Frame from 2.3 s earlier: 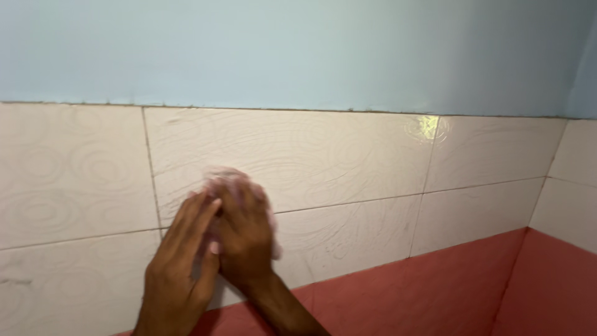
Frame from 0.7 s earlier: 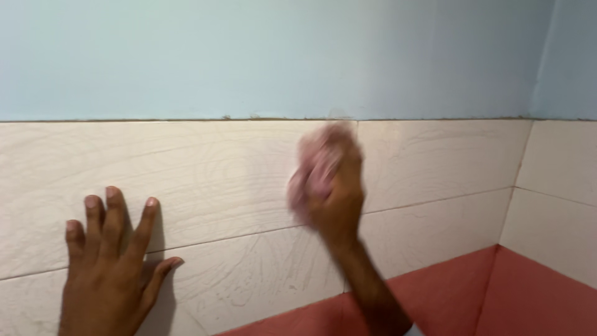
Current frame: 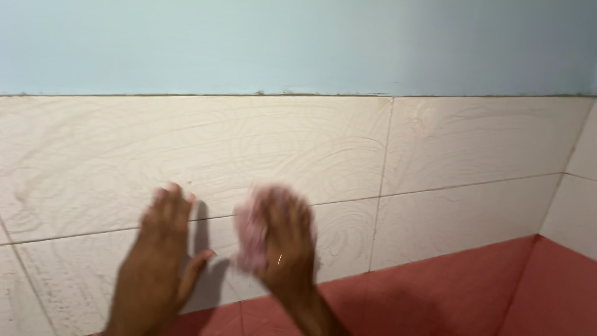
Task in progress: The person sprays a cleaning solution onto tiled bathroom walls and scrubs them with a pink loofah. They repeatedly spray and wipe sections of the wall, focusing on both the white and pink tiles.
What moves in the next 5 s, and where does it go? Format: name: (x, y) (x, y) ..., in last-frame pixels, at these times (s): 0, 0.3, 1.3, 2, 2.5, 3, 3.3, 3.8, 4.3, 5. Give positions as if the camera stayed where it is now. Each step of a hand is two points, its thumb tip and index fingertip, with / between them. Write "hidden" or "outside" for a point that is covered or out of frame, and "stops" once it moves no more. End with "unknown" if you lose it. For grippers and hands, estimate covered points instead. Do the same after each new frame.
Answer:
pink mesh loofah: (271, 227) (324, 266) (320, 238) (284, 285) (167, 270) (183, 322) (91, 279) outside (39, 327) (301, 264)
left hand: (213, 256)/(184, 201) (305, 308)/(301, 256) (271, 315)/(271, 280) (259, 325)/(254, 288) (141, 330)/(120, 296) outside outside outside outside outside/(162, 314)
right hand: (254, 231)/(280, 190) (296, 257)/(316, 228) (287, 245)/(312, 217) (262, 305)/(290, 259) (145, 287)/(161, 241) (163, 330)/(178, 291) (56, 297)/(77, 250) outside/(163, 328) outside/(21, 306) (278, 275)/(305, 238)

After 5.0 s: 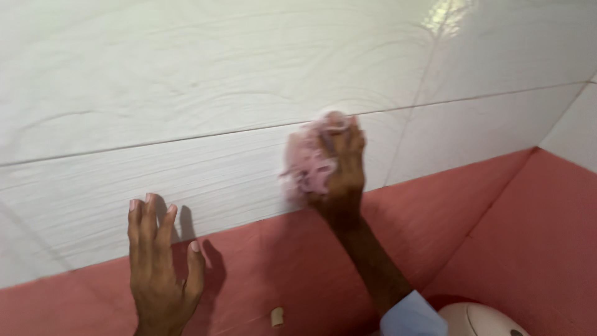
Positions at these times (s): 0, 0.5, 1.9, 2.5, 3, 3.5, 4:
pink mesh loofah: (319, 159) (383, 157) (116, 288) (182, 268) (326, 230) (347, 226) (281, 246)
left hand: (193, 241)/(170, 208) (280, 227)/(269, 198) (101, 324)/(51, 304) (192, 304)/(138, 277) (318, 280)/(295, 240) outside/(244, 321) outside
right hand: (293, 170)/(326, 130) (363, 163)/(391, 135) (94, 308)/(82, 285) (180, 285)/(174, 263) (317, 240)/(329, 216) (334, 236)/(353, 212) (268, 256)/(281, 228)

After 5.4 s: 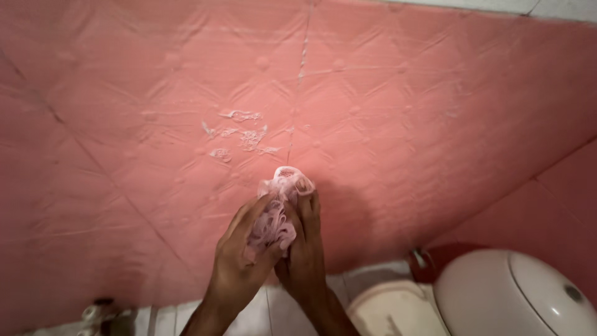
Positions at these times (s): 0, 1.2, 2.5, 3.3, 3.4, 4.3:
pink mesh loofah: (280, 210) (221, 103) (201, 9) (362, 131) (344, 136) (367, 150)
left hand: (286, 243)/(271, 195) (188, 136)/(172, 90) (172, 164)/(150, 124) (264, 112)/(281, 37) (269, 110)/(291, 29) (271, 103)/(295, 32)
right hand: (271, 233)/(290, 196) (210, 127)/(205, 93) (144, 8)/outside (335, 127)/(380, 106) (311, 141)/(337, 121) (351, 142)/(388, 128)

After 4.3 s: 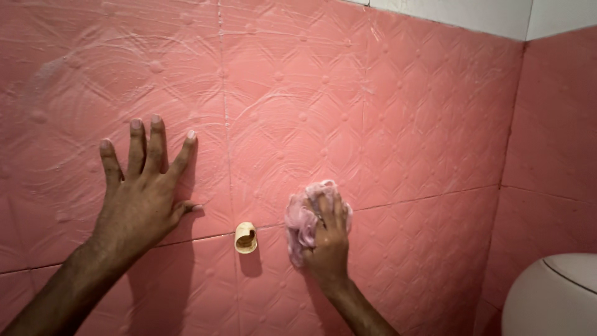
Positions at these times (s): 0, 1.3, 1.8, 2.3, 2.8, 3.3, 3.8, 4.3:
pink mesh loofah: (314, 221) (262, 292) (307, 268) (307, 270) (209, 235) outside outside outside
left hand: (199, 207)/(193, 135) (203, 219)/(201, 156) (206, 225)/(202, 161) (198, 228)/(202, 169) (140, 233)/(162, 188) (117, 271)/(131, 218) (142, 309)/(144, 244) outside
right hand: (297, 222)/(318, 191) (238, 302)/(251, 270) (288, 263)/(310, 236) (293, 266)/(316, 241) (174, 245)/(195, 206) outside/(81, 331) outside outside

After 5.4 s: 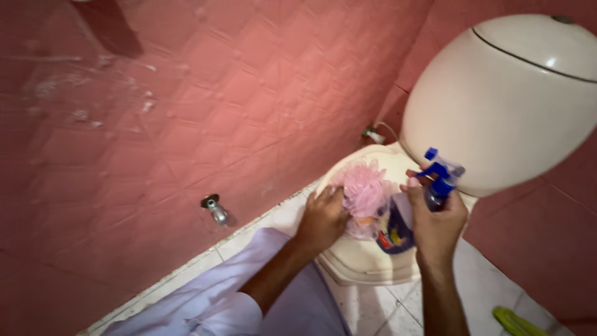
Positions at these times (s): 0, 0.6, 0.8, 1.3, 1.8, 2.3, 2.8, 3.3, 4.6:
pink mesh loofah: (362, 196) (332, 207) stops
spray bottle with blue nozzle: (413, 213) (189, 243) outside (22, 274) (23, 297) (88, 276) (164, 258) (207, 258) (220, 285)
left hand: (348, 214)/(343, 191) (320, 231)/(314, 205) (235, 232)/(239, 208) (164, 277)/(141, 241) (168, 287)/(149, 255) (215, 275)/(203, 238) (246, 265)/(235, 227) (242, 273)/(232, 244) (245, 306)/(240, 288)
right hand: (413, 179)/(429, 162) (356, 154)/(358, 133) (208, 179)/(213, 159) (26, 240)/(54, 254) (26, 267)/(67, 282) (153, 206)/(162, 237) (230, 184)/(226, 216) (233, 212)/(228, 232) (237, 246)/(233, 264)

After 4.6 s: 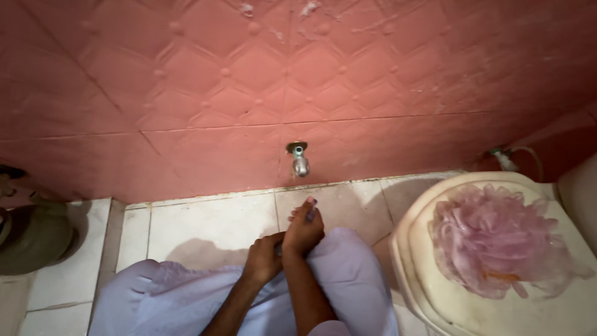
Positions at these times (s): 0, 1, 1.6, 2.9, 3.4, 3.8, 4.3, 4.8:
pink mesh loofah: (496, 240) (496, 240) (496, 240) (496, 240) (505, 201) (522, 228) hidden outside
spray bottle with blue nozzle: (295, 233) (255, 227) (248, 202) (325, 142) (411, 140) (497, 165) (532, 207) (521, 186)
left hand: (289, 255)/(289, 235) (273, 241)/(265, 246) (256, 218)/(249, 199) (328, 153)/(325, 125) (423, 162)/(418, 117) (501, 192)/(500, 156) (539, 228)/(565, 187) (373, 111)/(375, 77)
right hand: (312, 197)/(297, 211) (238, 199)/(246, 222) (237, 172)/(233, 184) (315, 100)/(326, 75) (452, 191)/(527, 167) (524, 230)/(579, 228) outside outside

